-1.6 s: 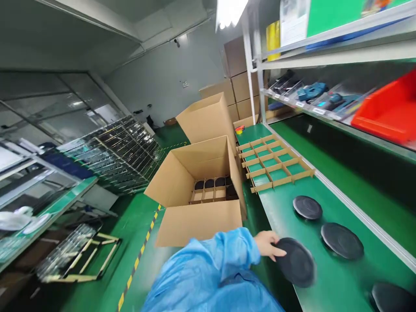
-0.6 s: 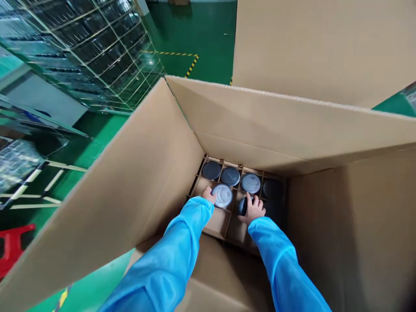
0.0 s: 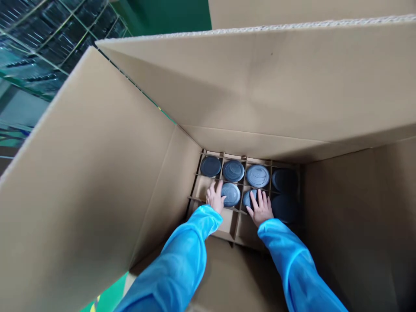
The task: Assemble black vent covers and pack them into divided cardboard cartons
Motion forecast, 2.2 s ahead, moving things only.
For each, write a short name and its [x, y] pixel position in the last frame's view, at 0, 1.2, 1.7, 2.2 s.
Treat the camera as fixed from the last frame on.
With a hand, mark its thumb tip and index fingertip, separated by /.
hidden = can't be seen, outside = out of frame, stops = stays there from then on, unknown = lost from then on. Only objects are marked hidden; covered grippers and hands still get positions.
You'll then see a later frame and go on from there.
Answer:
black round vent cover: [252, 201] [256, 209] stops
black round vent cover: hidden outside hidden [201, 187]
left hand: [226, 199]/[225, 187] outside unknown
right hand: [249, 207]/[252, 193] outside unknown

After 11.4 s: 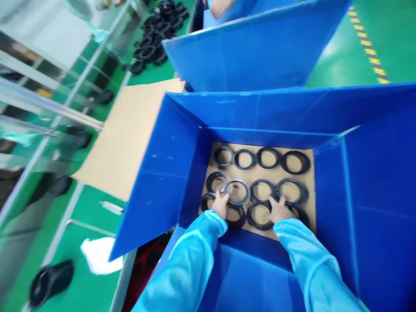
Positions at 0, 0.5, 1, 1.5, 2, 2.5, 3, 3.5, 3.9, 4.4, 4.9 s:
bunch of black plastic rings: [224, 199] outside outside outside outside stops
bunch of black plastic rings: [278, 204] [213, 252] outside outside outside stops

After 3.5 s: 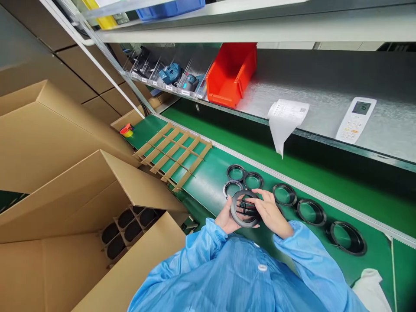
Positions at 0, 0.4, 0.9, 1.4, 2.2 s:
black round vent grille: [246, 209] [230, 203] [239, 195] [217, 195] [220, 196]
black plastic ring: [233, 190] [233, 190] [233, 191] [217, 197] [221, 198]
left hand: [229, 196]/[250, 197] [220, 192]/[240, 196] [229, 193]/[225, 189] unknown
right hand: [256, 201]/[246, 200] [234, 214]/[232, 200] [232, 205]/[240, 184] [214, 204]/[216, 187] [224, 188]/[225, 183]

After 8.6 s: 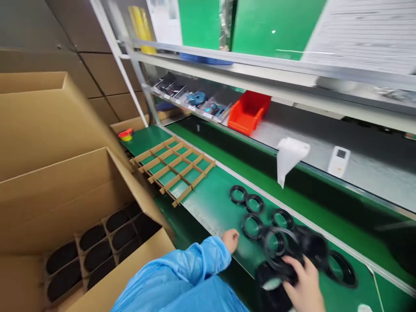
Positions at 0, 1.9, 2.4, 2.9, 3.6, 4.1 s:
black round vent grille: hidden hidden [306, 210] [265, 221] [225, 226] [221, 215]
right hand: [266, 254]/[261, 239] [394, 243]/[391, 244] [316, 222]/[307, 223] [280, 219]/[269, 213] [233, 233]/[227, 221] [213, 228]/[220, 204]

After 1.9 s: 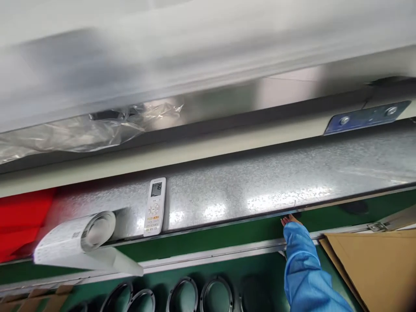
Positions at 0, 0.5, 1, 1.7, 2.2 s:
right hand: [285, 209]/[285, 211] outside outside unknown

